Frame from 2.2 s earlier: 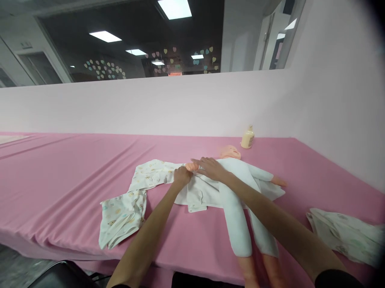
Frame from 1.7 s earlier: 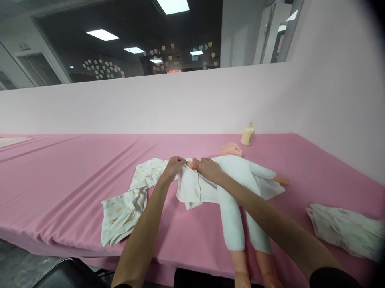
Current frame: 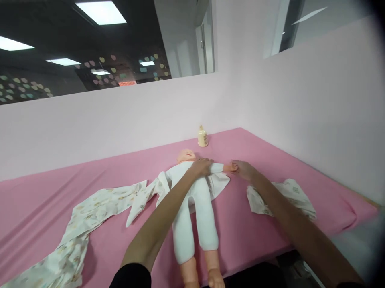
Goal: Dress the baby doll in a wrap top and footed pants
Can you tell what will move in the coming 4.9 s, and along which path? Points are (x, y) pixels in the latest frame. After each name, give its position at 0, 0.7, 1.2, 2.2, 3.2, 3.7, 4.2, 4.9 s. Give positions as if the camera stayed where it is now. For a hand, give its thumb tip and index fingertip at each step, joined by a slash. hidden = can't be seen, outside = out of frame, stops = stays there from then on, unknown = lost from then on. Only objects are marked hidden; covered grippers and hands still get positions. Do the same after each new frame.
baby doll with white cloth body: (189, 182) (184, 184) (180, 187) (183, 186) (184, 185) (184, 184) (186, 185) (189, 189)
white wrap top with gray-green print: (186, 187) (206, 181) (206, 184) hidden (211, 184) (212, 184) (213, 184) (209, 186)
left hand: (210, 172)/(213, 164) (205, 166)/(203, 162) (201, 168)/(199, 165) (225, 165)/(222, 163) (224, 171)/(218, 173) (218, 168)/(216, 170) (212, 170)/(212, 169) (173, 192)/(168, 189)
right hand: (230, 160)/(231, 164) (231, 160)/(228, 160) (239, 155)/(233, 152) unknown

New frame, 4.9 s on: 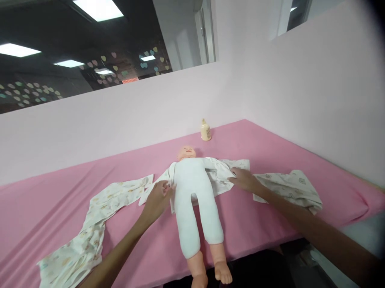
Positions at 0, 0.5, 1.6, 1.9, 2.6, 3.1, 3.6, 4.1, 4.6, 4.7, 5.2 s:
white wrap top with gray-green print: (212, 178) (205, 180) (194, 179) (196, 178) (197, 185) (197, 184) (202, 179) stops
right hand: (228, 179)/(232, 178) (202, 170)/(208, 167) (203, 179)/(204, 166) (210, 189)/(213, 187) (188, 160)/(193, 156) (196, 156)/(195, 159) (201, 158)/(203, 155) (199, 158)/(199, 158) stops

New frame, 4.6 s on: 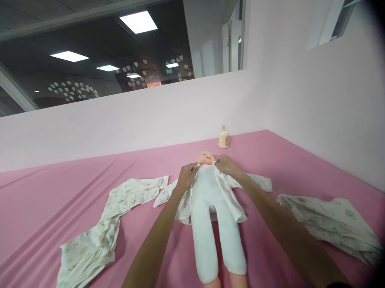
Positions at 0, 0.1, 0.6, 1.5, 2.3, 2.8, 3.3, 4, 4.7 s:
white wrap top with gray-green print: (221, 188) (221, 188) (221, 188) (221, 188) (222, 187) (220, 184) (216, 182) (208, 180) (208, 179)

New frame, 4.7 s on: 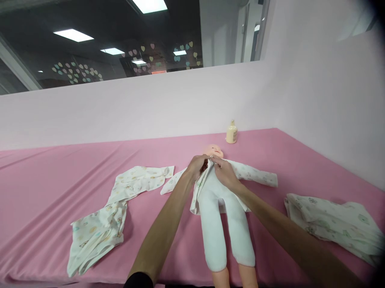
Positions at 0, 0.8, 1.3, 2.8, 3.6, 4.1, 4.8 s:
left hand: (210, 158)/(208, 161) (213, 161)/(211, 165) (209, 171)/(209, 166) (213, 171)/(215, 177) (214, 173)/(215, 181) (214, 173)/(214, 182) (213, 174)/(214, 178)
right hand: (217, 165)/(207, 158) (218, 167)/(210, 162) (221, 170)/(217, 161) (222, 171)/(221, 180) (222, 173)/(215, 172) (221, 174)/(214, 174) (218, 179)/(211, 171)

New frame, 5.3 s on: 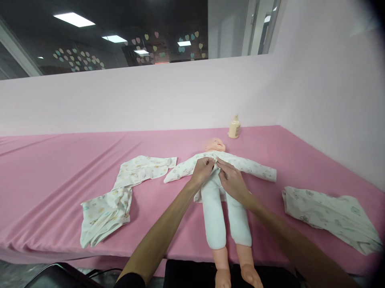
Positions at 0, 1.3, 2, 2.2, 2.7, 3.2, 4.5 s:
left hand: (215, 161)/(215, 167) (203, 174)/(206, 178) (214, 171)/(208, 179) (217, 172)/(213, 182) (219, 173)/(218, 183) (218, 173)/(216, 183) (218, 169)/(216, 179)
right hand: (222, 171)/(212, 163) (231, 176)/(227, 179) (229, 175)/(227, 182) (229, 175)/(224, 182) (226, 178)/(219, 171) (225, 184)/(218, 171) (224, 185)/(220, 167)

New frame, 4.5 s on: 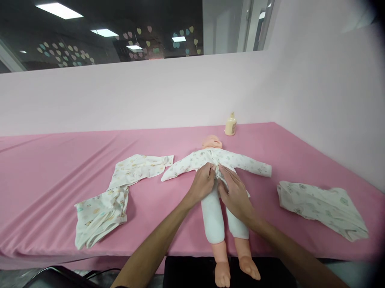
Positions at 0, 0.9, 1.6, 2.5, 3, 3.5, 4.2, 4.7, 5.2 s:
baby doll with white cloth body: (217, 173) (217, 173) (217, 173) (217, 173) (216, 171) (216, 166) (218, 161) stops
left hand: (215, 166)/(213, 176) (198, 185)/(202, 185) (194, 181)/(194, 183) (199, 179)/(201, 180) unknown
right hand: (221, 181)/(217, 164) (229, 190)/(228, 195) (233, 182)/(229, 187) (246, 175)/(241, 177) (240, 158)/(234, 162) (245, 153)/(242, 151) (250, 149)/(248, 150) unknown

